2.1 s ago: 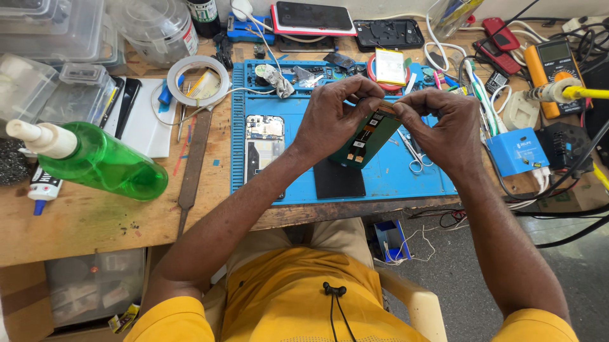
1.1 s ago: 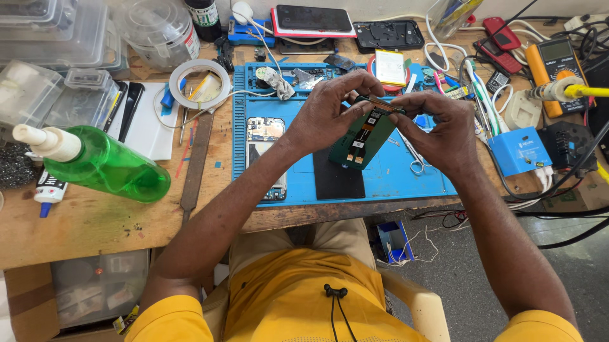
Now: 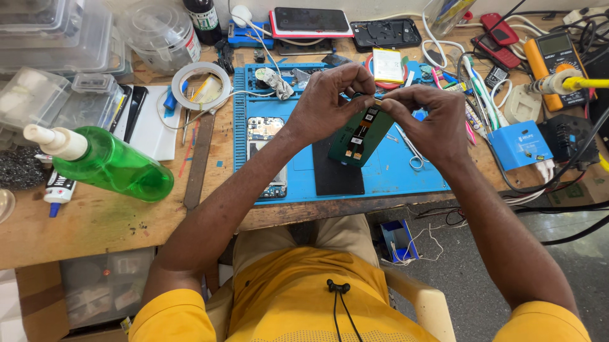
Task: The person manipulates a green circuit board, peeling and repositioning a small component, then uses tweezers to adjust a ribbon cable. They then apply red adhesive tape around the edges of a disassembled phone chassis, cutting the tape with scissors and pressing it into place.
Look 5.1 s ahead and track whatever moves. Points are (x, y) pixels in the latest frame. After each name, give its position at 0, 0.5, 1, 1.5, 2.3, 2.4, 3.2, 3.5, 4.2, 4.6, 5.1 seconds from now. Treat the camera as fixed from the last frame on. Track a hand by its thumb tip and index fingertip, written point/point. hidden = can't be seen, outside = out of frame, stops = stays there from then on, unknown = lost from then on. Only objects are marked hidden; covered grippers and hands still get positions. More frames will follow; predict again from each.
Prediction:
green-backed phone display panel: (361, 134) (358, 132) (358, 134) (356, 131) (360, 147) (360, 148) (359, 153) (357, 154) (356, 155) (350, 155) (338, 160)
left hand: (375, 101)/(371, 93) (361, 99)/(364, 87) (362, 101)/(363, 89) (364, 94)/(364, 88) (361, 95)/(362, 94) (359, 98)/(360, 97) (358, 115)/(358, 113) (357, 117)/(357, 115) (346, 123)/(356, 118) (356, 130)/(354, 120) (358, 137)/(350, 114)
right hand: (386, 105)/(389, 96) (394, 108)/(386, 91) (391, 111)/(382, 88) (392, 89)/(382, 78) (383, 96)/(378, 97) (381, 98)/(376, 99) (383, 112)/(382, 112) (376, 120)/(377, 116) (385, 129)/(379, 119) (380, 130)/(378, 119) (376, 137)/(377, 133)

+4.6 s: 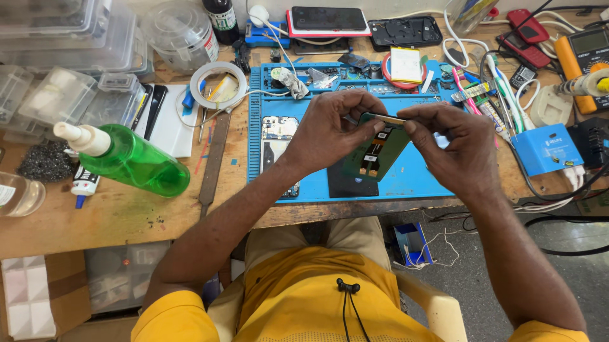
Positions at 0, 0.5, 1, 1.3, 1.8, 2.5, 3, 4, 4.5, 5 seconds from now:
green-backed phone display panel: (374, 149) (361, 155) (351, 166) (342, 156) (336, 148) (370, 107) (348, 163) (324, 154) (315, 171) (432, 114)
disassembled phone chassis: (278, 152) (278, 152) (278, 152) (278, 152) (278, 152) (278, 152) (278, 152) (259, 157) (262, 177) (279, 181)
black rectangular pad: (348, 181) (348, 181) (348, 181) (348, 181) (348, 181) (348, 181) (348, 181) (348, 181) (316, 202) (432, 165)
left hand: (382, 123)/(380, 113) (384, 131)/(377, 106) (378, 143)/(371, 117) (370, 132)/(363, 108) (355, 117)/(355, 94) (323, 121)/(322, 115) (265, 150)/(259, 113) (262, 192)/(251, 145) (259, 215)/(245, 164) (227, 197)/(247, 167)
right hand: (407, 124)/(405, 112) (403, 131)/(403, 127) (386, 136)/(392, 133) (394, 148)/(397, 144) (392, 145)/(389, 137) (401, 116)/(414, 85) (349, 146)/(355, 115) (308, 190)/(346, 136) (307, 210)/(341, 135) (445, 138)/(442, 125)

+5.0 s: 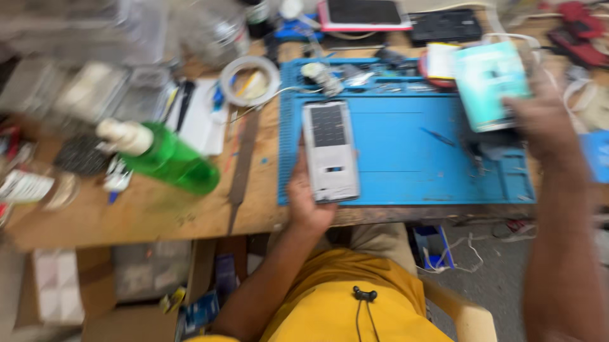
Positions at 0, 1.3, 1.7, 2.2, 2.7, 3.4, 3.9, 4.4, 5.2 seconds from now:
green-backed phone display panel: (491, 85) (525, 100) stops
disassembled phone chassis: (330, 151) (375, 170) (375, 166) (377, 161) (374, 169) stops
black rectangular pad: (491, 136) (502, 100) stops
red adhesive tape roll: (440, 70) (440, 70) (440, 70) (440, 70) (440, 70) (451, 79) (483, 66) (431, 96) (374, 107)
white and yellow phone battery: (442, 61) (442, 61) (442, 61) (442, 61) (442, 61) (463, 67) (510, 55) (492, 62) (463, 72)
left hand: (300, 155)/(315, 128) (345, 185)/(333, 141) (350, 190)/(357, 152) (352, 186)/(353, 147) (370, 173)/(372, 120) (434, 83)/(446, 74) (458, 76)/(470, 67) (404, 92)/(407, 83) (349, 86)/(359, 84)
right hand: (504, 109)/(502, 95) (408, 197)/(398, 138) (398, 192)/(392, 180) (389, 219)/(397, 187) (474, 86)/(482, 73) (448, 87)/(477, 58) (514, 61)/(525, 40) (492, 77)/(469, 81) (408, 107)/(391, 117)

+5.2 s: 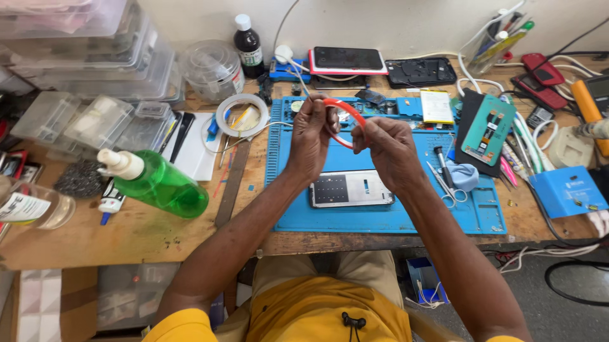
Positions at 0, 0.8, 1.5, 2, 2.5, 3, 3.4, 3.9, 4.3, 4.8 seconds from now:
red adhesive tape roll: (343, 123) (280, 113) (291, 105) (296, 110) (308, 101) (310, 106) (308, 108) (309, 111) (308, 114) (304, 114)
left hand: (321, 105)/(331, 104) (263, 94)/(270, 111) (271, 96)/(277, 110) (276, 100)/(285, 102) (292, 87)/(305, 100) (295, 93)/(309, 102) (287, 92)/(303, 103) (299, 102)/(306, 107) (302, 106)/(306, 107) (299, 111)/(300, 108)
right hand: (371, 124)/(358, 133) (318, 139)/(303, 144) (318, 123)/(301, 129) (319, 127)/(309, 124) (328, 120)/(315, 121) (327, 121)/(315, 119) (330, 125)/(317, 120) (328, 121)/(331, 111) (329, 120)/(330, 112) (331, 127)/(331, 117)

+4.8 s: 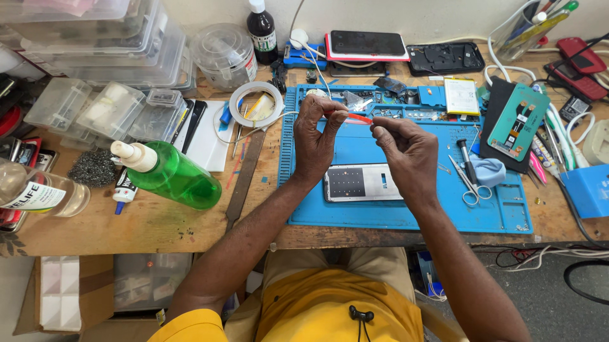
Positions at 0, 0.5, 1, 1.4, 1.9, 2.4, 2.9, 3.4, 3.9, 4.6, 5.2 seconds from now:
red adhesive tape roll: (349, 118) (342, 117) (329, 113) (319, 114) (306, 126) (302, 132) (307, 137) (314, 139) (300, 153) (285, 170) (280, 172)
left hand: (348, 116)/(346, 113) (356, 129)/(348, 120) (351, 136)/(341, 123) (341, 138)/(328, 125) (328, 151)/(317, 138) (323, 153)/(310, 143) (322, 152)/(311, 142) (322, 155)/(314, 142) (308, 170)/(311, 170) (308, 163)/(308, 168) (306, 162)/(307, 168)
right hand: (374, 131)/(374, 120) (374, 129)/(369, 118) (366, 120)/(362, 114) (347, 123)/(352, 107) (336, 128)/(342, 105) (323, 133)/(331, 129) (325, 137)/(333, 136) (342, 141)/(351, 119) (376, 173)/(386, 151) (378, 168)/(382, 149) (373, 167)/(376, 150)

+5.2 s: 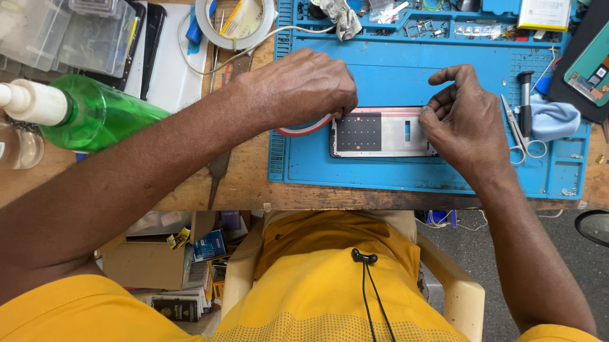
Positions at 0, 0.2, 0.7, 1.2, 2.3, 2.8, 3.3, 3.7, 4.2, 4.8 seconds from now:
red adhesive tape roll: (304, 115) (303, 115) (303, 118) (301, 121) (290, 127) (286, 129) (281, 136) (284, 137) (286, 138) (282, 157)
left hand: (339, 101)/(339, 109) (336, 102)/(339, 108) (334, 104)/(338, 111) (335, 106)/(334, 109) (315, 110)/(315, 114) (312, 110)/(314, 116) (309, 120)/(314, 125) (321, 122)/(309, 125) (322, 123)/(324, 123) (315, 141)/(317, 142)
right hand: (430, 109)/(438, 83) (430, 110)/(438, 84) (430, 111)/(437, 84) (430, 113)/(437, 85) (414, 112)/(425, 82) (412, 112)/(425, 79) (432, 117)/(428, 104) (406, 140)/(394, 128) (359, 145)/(338, 131) (385, 156)/(358, 136)

